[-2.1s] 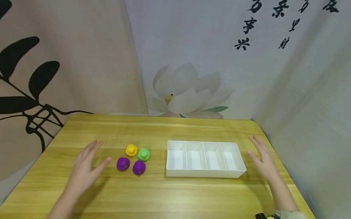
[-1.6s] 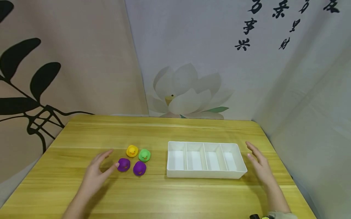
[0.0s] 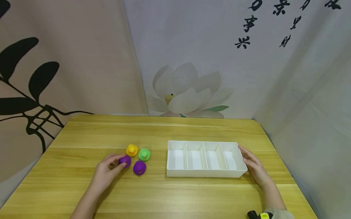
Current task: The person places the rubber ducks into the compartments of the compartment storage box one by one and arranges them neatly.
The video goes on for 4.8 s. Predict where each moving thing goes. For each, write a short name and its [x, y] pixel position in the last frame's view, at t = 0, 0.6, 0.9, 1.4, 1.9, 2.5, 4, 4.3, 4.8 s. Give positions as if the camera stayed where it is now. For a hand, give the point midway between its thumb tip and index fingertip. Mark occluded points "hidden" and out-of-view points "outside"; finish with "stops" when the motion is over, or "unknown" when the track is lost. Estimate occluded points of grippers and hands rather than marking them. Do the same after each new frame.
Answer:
purple rubber duck: [125, 161] [136, 156] [147, 155] [166, 153] [183, 154] [201, 154] [230, 152] [231, 154] [231, 156]
left hand: [122, 160] [133, 155] [144, 153] [164, 152] [182, 152] [200, 153] [229, 150] [231, 152] [232, 155]

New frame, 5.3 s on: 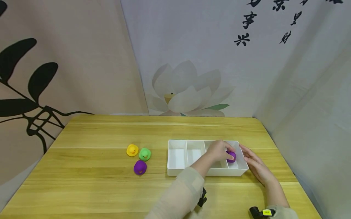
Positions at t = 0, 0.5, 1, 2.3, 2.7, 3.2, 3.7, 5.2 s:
left hand: [232, 155] [231, 156] [231, 156] [221, 151] [207, 153] [190, 156] [170, 156] [137, 167]

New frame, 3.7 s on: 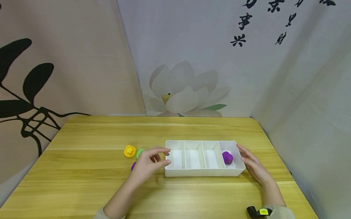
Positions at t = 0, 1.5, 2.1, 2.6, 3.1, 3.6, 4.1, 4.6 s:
purple rubber duck: [134, 167] [138, 168] [138, 169] [139, 169] [141, 166] [152, 162] [167, 158] [186, 154]
left hand: [168, 157] [134, 168] [136, 168] [137, 168] [140, 166] [150, 162] [167, 158] [186, 154]

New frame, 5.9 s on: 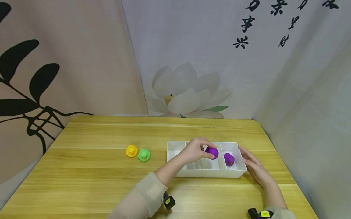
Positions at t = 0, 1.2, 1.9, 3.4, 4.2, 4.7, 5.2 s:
left hand: [213, 153] [212, 156] [212, 159] [195, 152] [155, 139] [133, 138] [126, 143]

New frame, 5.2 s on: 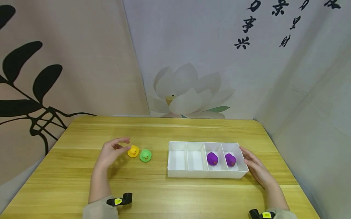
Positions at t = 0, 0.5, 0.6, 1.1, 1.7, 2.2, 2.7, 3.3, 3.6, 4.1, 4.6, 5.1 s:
yellow rubber duck: [133, 151] [133, 151] [133, 151] [134, 151] [134, 147] [141, 143] [154, 142] [174, 147] [184, 150] [193, 153] [195, 155] [194, 157]
left hand: [127, 143] [129, 148] [130, 149] [132, 149] [132, 145] [139, 141] [152, 140] [172, 146] [182, 149] [193, 152] [195, 155] [195, 156]

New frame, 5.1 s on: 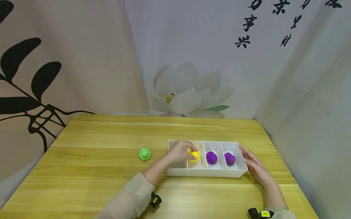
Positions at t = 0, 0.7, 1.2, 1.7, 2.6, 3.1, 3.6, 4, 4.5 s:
left hand: [194, 155] [193, 157] [193, 158] [189, 151] [158, 145] [145, 146] [141, 150] stops

